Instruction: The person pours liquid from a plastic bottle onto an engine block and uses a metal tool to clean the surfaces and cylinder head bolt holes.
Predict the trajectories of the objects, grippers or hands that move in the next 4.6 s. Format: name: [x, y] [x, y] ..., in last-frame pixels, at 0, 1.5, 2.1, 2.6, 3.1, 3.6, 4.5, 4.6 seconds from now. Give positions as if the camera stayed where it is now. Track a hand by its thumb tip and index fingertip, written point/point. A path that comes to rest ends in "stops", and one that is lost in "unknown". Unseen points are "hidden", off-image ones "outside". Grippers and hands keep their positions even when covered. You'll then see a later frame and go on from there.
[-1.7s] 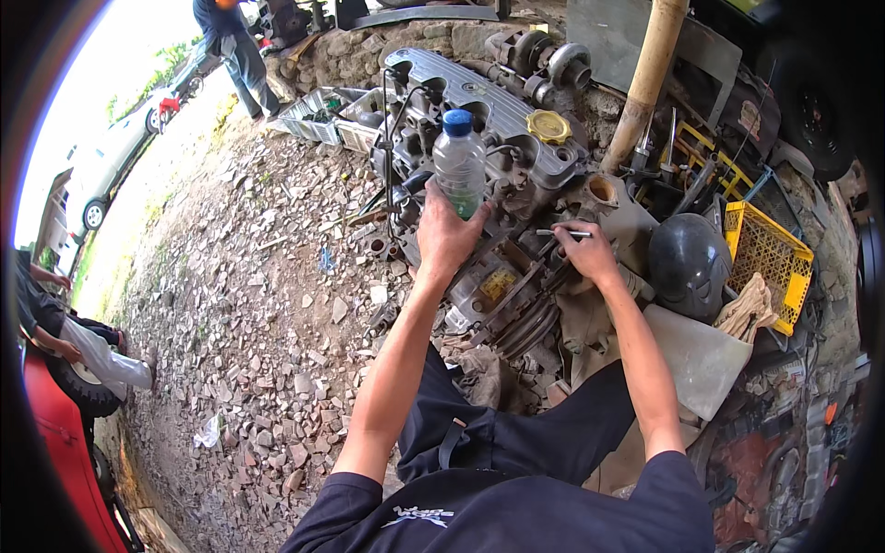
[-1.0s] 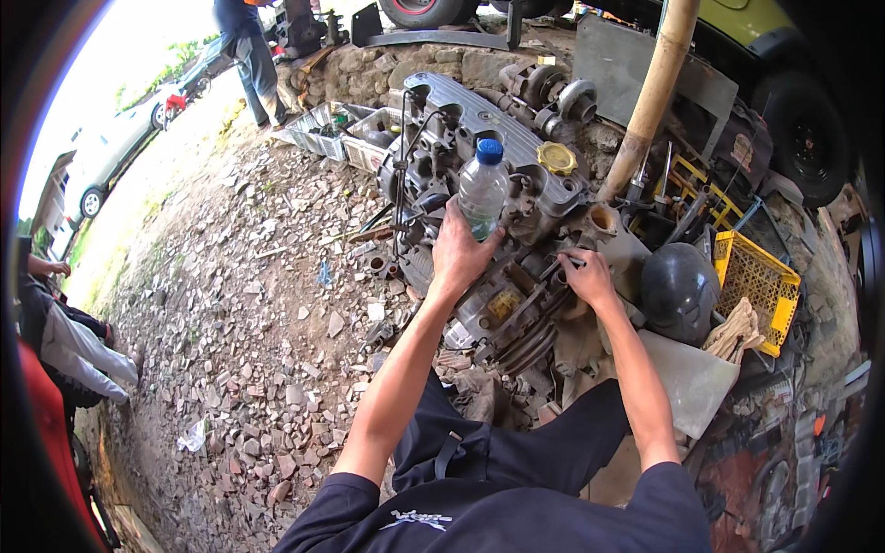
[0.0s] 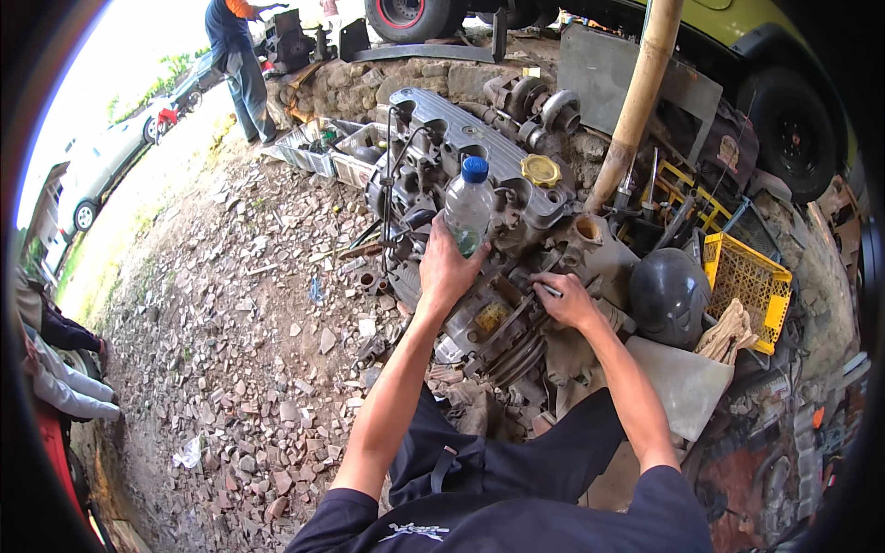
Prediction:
thin silver metal tool: [546, 288] [538, 269] [546, 258] [540, 268] [539, 274] [536, 275] [528, 270] [545, 259]
right hand: [536, 285]/[534, 280] [530, 274]/[527, 271] [538, 264]/[535, 260] [533, 271]/[530, 266] [529, 276]/[524, 272] [527, 278]/[522, 274] [519, 272]/[513, 267] [532, 264]/[527, 260]

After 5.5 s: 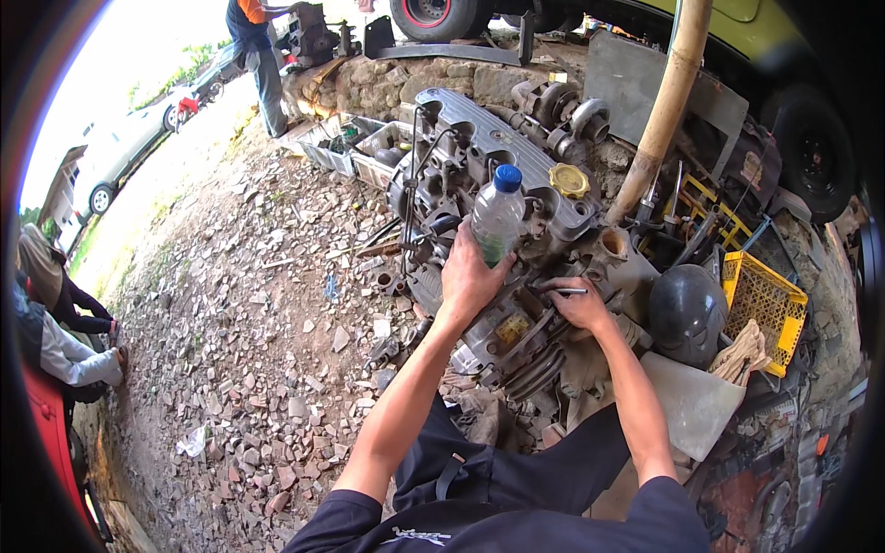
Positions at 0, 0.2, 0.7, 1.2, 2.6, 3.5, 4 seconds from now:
clear plastic bottle with blue cap: [498, 217] [498, 217] [497, 215] [497, 212] [478, 217] stops

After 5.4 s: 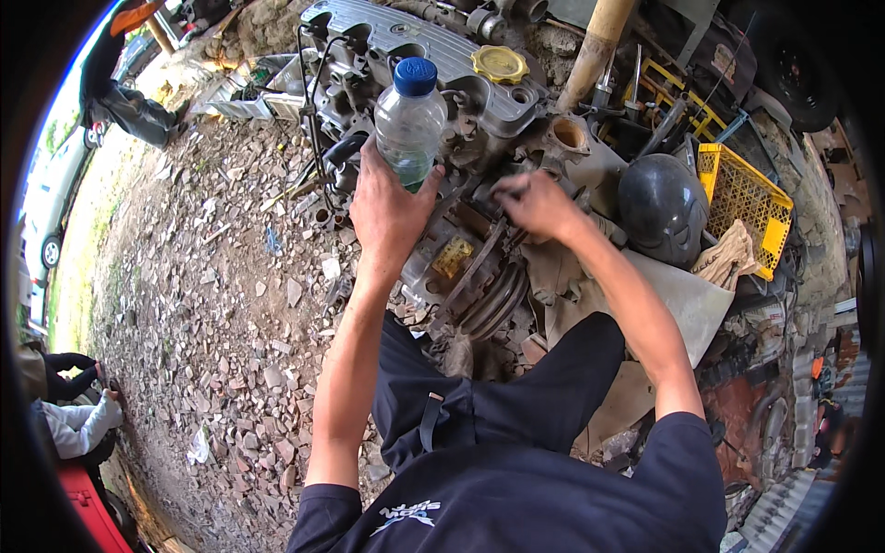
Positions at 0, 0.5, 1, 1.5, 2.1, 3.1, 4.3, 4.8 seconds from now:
thin silver metal tool: [509, 191] [517, 173] [516, 180] [529, 176] [532, 192] [523, 197] [540, 183] [525, 195]
right hand: [499, 198]/[495, 196] [500, 190]/[497, 188] [504, 187]/[502, 186] [512, 181]/[522, 171] [523, 184]/[522, 178] [519, 199]/[520, 188] [534, 173]/[535, 164] [524, 188]/[518, 183]

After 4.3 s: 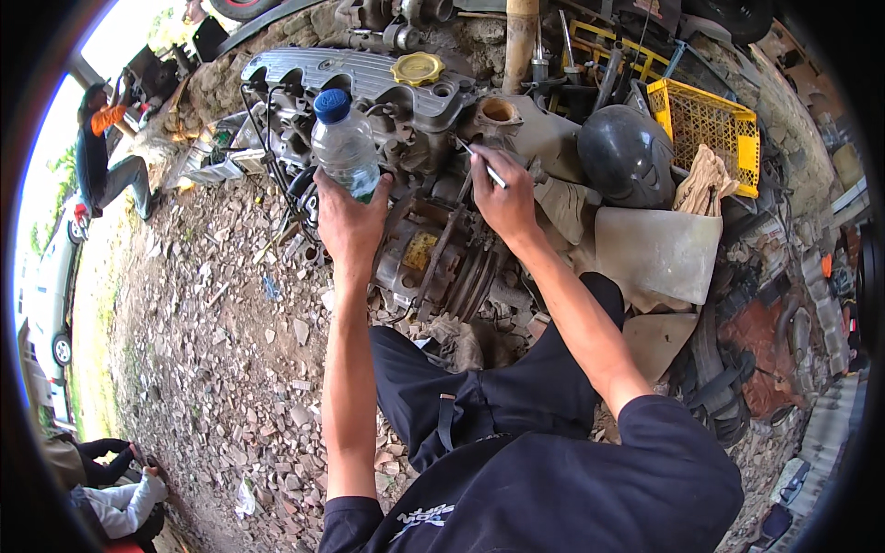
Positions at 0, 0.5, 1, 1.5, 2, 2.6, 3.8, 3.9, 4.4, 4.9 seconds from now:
clear plastic bottle with blue cap: [344, 149] [344, 147] [386, 130] [431, 186] [414, 182] [404, 166] [326, 132] [322, 134] [338, 133] [327, 143]
thin silver metal tool: [484, 165] [476, 180] [523, 194] [523, 201] [525, 203] [526, 205] [489, 144] [484, 143] [483, 141] [490, 133]
left hand: [387, 178]/[328, 168] [384, 180]/[313, 165] [408, 192]/[346, 138] [448, 201]/[416, 199] [428, 186]/[399, 195] [413, 176]/[386, 172] [376, 162]/[309, 142] [377, 161]/[308, 142] [381, 156]/[331, 151] [379, 163]/[322, 167]
right hand: [475, 157]/[474, 148] [471, 174]/[467, 171] [519, 187]/[510, 182] [520, 195]/[511, 191] [522, 199]/[513, 195] [522, 201]/[515, 197] [475, 141]/[479, 133] [470, 139]/[475, 130] [473, 142]/[475, 138] [475, 129]/[474, 122]

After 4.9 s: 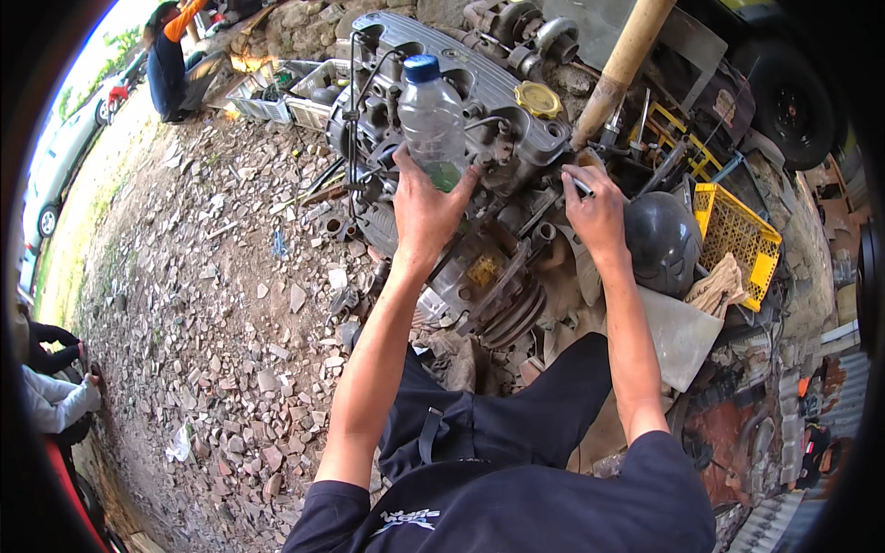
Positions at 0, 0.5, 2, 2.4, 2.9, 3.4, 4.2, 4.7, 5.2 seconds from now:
clear plastic bottle with blue cap: [433, 127] [449, 123] [459, 125] [457, 126] [461, 126] [473, 125] [469, 125] [461, 127] [461, 125]
thin silver metal tool: [578, 184] [559, 196] [577, 173] [586, 152] [571, 173] [580, 190] [573, 186] stops
left hand: [477, 169]/[414, 148] [479, 170]/[431, 146] [492, 170]/[435, 152] [493, 169]/[435, 151] [495, 171]/[437, 155] [499, 173]/[446, 149] [497, 172]/[441, 150] stops
right hand: [567, 176]/[567, 168] [552, 186]/[552, 182] [565, 174]/[567, 168] [572, 159]/[570, 152] [560, 175]/[558, 169] [568, 185]/[567, 180] [564, 185]/[562, 179] [569, 176]/[568, 171] [566, 177]/[565, 173]

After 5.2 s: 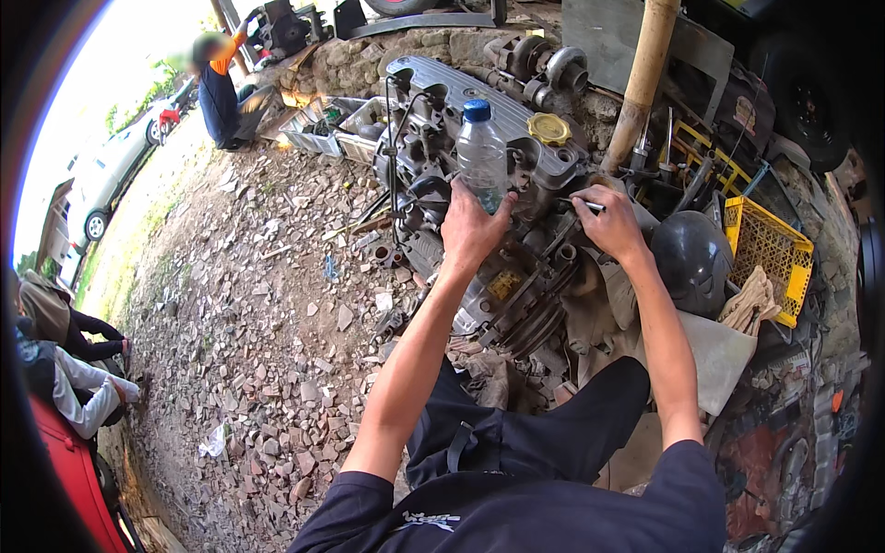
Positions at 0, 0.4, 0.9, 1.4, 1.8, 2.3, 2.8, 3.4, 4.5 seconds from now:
thin silver metal tool: [586, 205] [600, 193] [592, 194] [581, 222] [575, 224] [585, 213] [571, 220] [571, 215] [585, 209]
right hand: [579, 200]/[578, 196] [584, 193]/[584, 189] [580, 193]/[579, 188] [570, 217]/[570, 214] [569, 212]/[570, 206] [575, 203]/[575, 199] [569, 205]/[570, 202] [562, 210]/[562, 205] [572, 203]/[572, 198]

